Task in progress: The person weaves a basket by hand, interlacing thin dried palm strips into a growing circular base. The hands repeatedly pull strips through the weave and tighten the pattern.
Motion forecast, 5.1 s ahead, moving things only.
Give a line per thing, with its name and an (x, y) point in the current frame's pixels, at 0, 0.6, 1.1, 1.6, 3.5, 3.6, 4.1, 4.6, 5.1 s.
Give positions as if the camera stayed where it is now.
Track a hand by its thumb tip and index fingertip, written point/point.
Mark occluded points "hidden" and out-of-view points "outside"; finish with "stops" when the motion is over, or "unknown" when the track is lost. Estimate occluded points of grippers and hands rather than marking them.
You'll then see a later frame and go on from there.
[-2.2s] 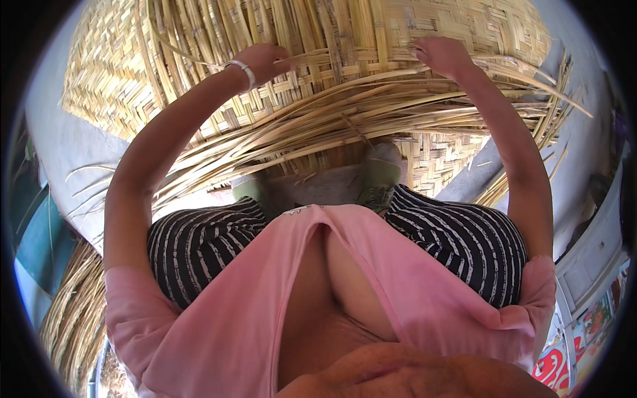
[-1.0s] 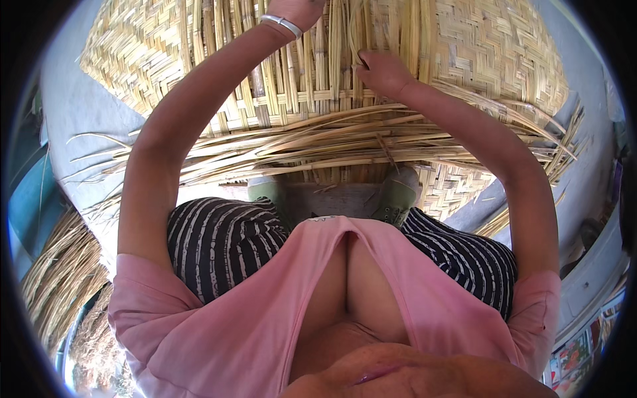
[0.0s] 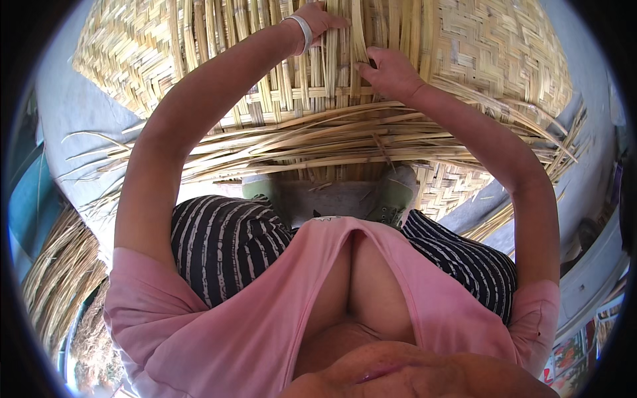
long dried palm strip: (359, 42) (347, 42) (328, 34) (302, 50) (307, 43) (315, 42) (310, 49) (305, 48) (300, 56)
left hand: (353, 21)/(346, 21) (346, 22)/(339, 22) outside/(313, 3) (214, 56)/(223, 49) (267, 25)/(270, 18) (298, 33)/(288, 19) (297, 43)/(302, 40) (295, 40)/(288, 33) (249, 25)/(258, 18)
right hand: (363, 65)/(379, 69) (353, 64)/(350, 48) (354, 65)/(352, 57) (356, 64)/(356, 56) (308, 66)/(323, 67) (312, 64)/(328, 68) (307, 70)/(325, 75) (306, 63)/(319, 69) (314, 69)/(314, 65)

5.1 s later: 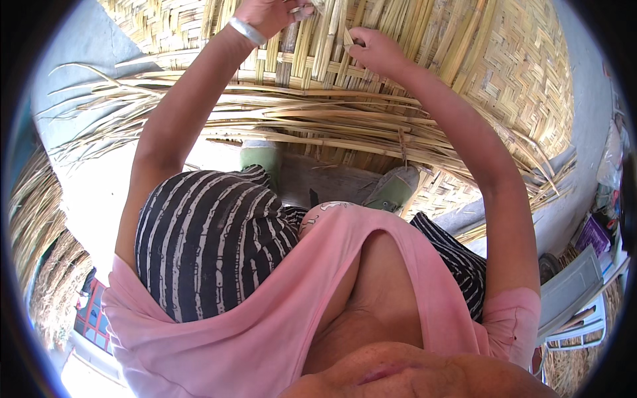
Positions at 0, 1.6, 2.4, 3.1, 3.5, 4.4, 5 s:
long dried palm strip: (344, 32) (296, 26) (313, 7) (264, 23) (256, 34) (258, 7) (253, 20)
left hand: outside outside outside (229, 11)/(232, 7) (206, 33)/(205, 31) outside outside
right hand: (349, 48)/(348, 45) (295, 35)/(310, 35) (310, 25)/(321, 35) (309, 34)/(309, 30) (305, 34)/(300, 29) (248, 26)/(260, 36) (256, 36)/(257, 25)

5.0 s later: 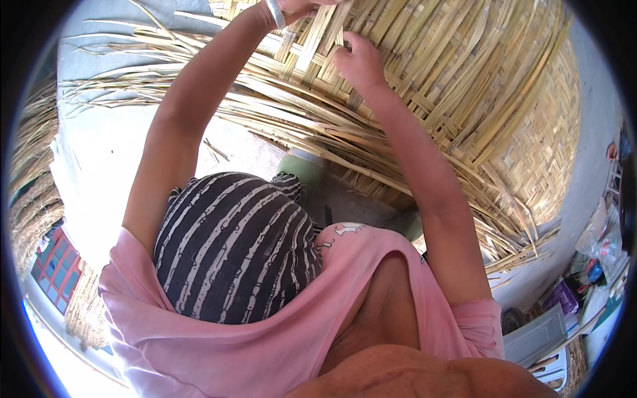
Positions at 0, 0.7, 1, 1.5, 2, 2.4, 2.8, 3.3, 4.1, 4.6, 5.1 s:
long dried palm strip: (339, 32) (308, 43) (300, 37) (386, 76) (425, 104) (427, 102) (431, 105) (419, 121) (438, 132) (450, 139) (450, 139)
left hand: (337, 1)/outside (279, 28)/(278, 25) (263, 31)/(263, 24) (296, 26)/(286, 19) (286, 25)/(267, 22) (288, 23)/(267, 20) (285, 19)/(264, 15) (282, 19)/(264, 16) (335, 98)/(343, 88) (336, 104)/(341, 97) (400, 89)/(409, 83)
right hand: (337, 49)/(340, 37) (342, 67)/(341, 50) (337, 71)/(336, 56) (440, 108)/(431, 92) (490, 171)/(496, 165) (494, 169)/(497, 166) (498, 165)/(503, 163) (488, 171)/(493, 172) (487, 190)/(493, 187) (448, 260)/(450, 265) (445, 266)/(443, 265)

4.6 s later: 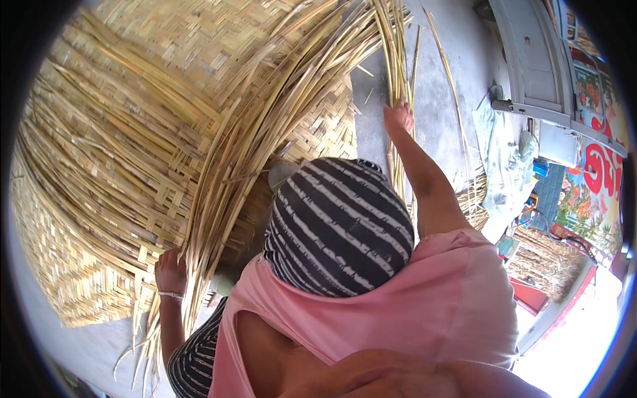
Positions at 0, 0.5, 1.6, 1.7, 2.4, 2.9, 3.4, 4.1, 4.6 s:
long dried palm strip: hidden hidden (425, 120) (456, 133) (190, 192) (186, 127) (125, 86) (191, 111) (161, 154)
left hand: (180, 257)/(177, 250) (151, 230)/(147, 221) (190, 235)/(185, 228) (193, 231)/(189, 224) (156, 136)/(179, 133) (67, 241)/(69, 226) (108, 299)/(108, 291) (118, 296)/(116, 288) (127, 279)/(128, 274)
right hand: (384, 104)/(394, 100) (388, 111)/(391, 111) (433, 139)/(432, 144) (456, 149)/(453, 155) (214, 204)/(215, 202) (285, 105)/(287, 103) outside outside (296, 3)/outside

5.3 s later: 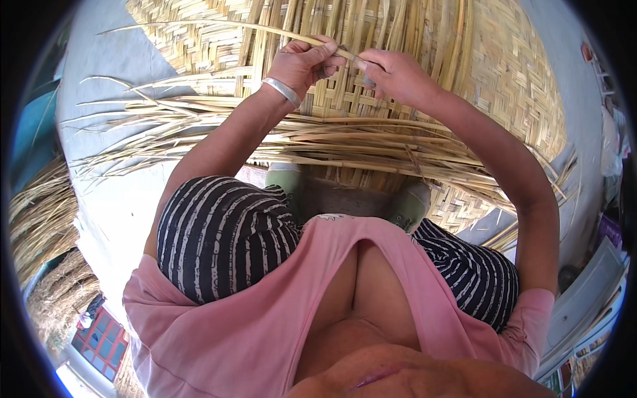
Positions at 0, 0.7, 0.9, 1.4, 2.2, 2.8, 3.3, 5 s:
long dried palm strip: (348, 55) (356, 62) (359, 64) (363, 68) (363, 68) (360, 61) (361, 63) (402, 61)
left hand: (331, 44)/(333, 42) (336, 45)/(332, 51) (340, 47)/(335, 54) (349, 55)/(347, 63) (301, 38)/(300, 39) (266, 27)/(259, 33) (245, 26)/(243, 27) (205, 26)/(207, 27)
right hand: (357, 64)/(357, 67) (366, 68)/(365, 71) (369, 63)/(368, 71) (370, 72)/(377, 76) (403, 92)/(409, 93) (433, 101)/(431, 94) (442, 106)/(441, 100) (483, 108)/(483, 106)

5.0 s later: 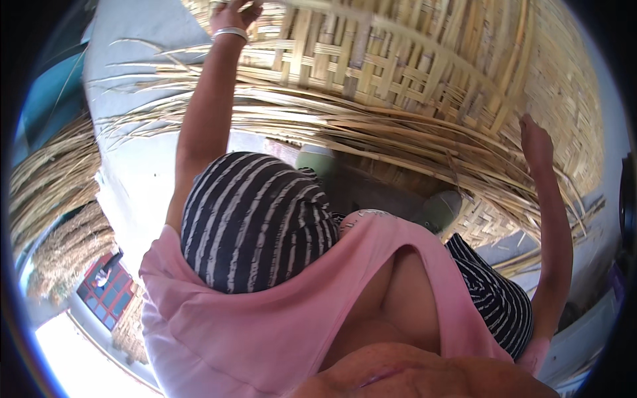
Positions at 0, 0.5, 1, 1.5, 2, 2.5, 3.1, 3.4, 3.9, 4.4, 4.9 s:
long dried palm strip: (453, 62) (513, 98) (500, 102) (497, 98) (498, 86) (470, 60) (478, 56) (481, 52) (476, 42) (475, 46) (472, 55)
left hand: outside (404, 28)/(401, 26) (397, 34)/(395, 30) (390, 29)/(392, 32) (394, 24)/(398, 26) (392, 35)/(395, 36) outside/(465, 11) outside/(450, 15) (456, 26)/(451, 26) (459, 31)/(455, 31) (432, 26)/(424, 24)
right hand: (525, 126)/(526, 123) (513, 104)/(508, 104) (496, 109)/(492, 111) (493, 110)/(489, 110) (494, 90)/(488, 93) (474, 55)/(467, 51) (478, 49)/(471, 50) (479, 49)/(474, 50) (474, 39)/(470, 40) (474, 40)/(467, 38) (472, 44)/(464, 40)

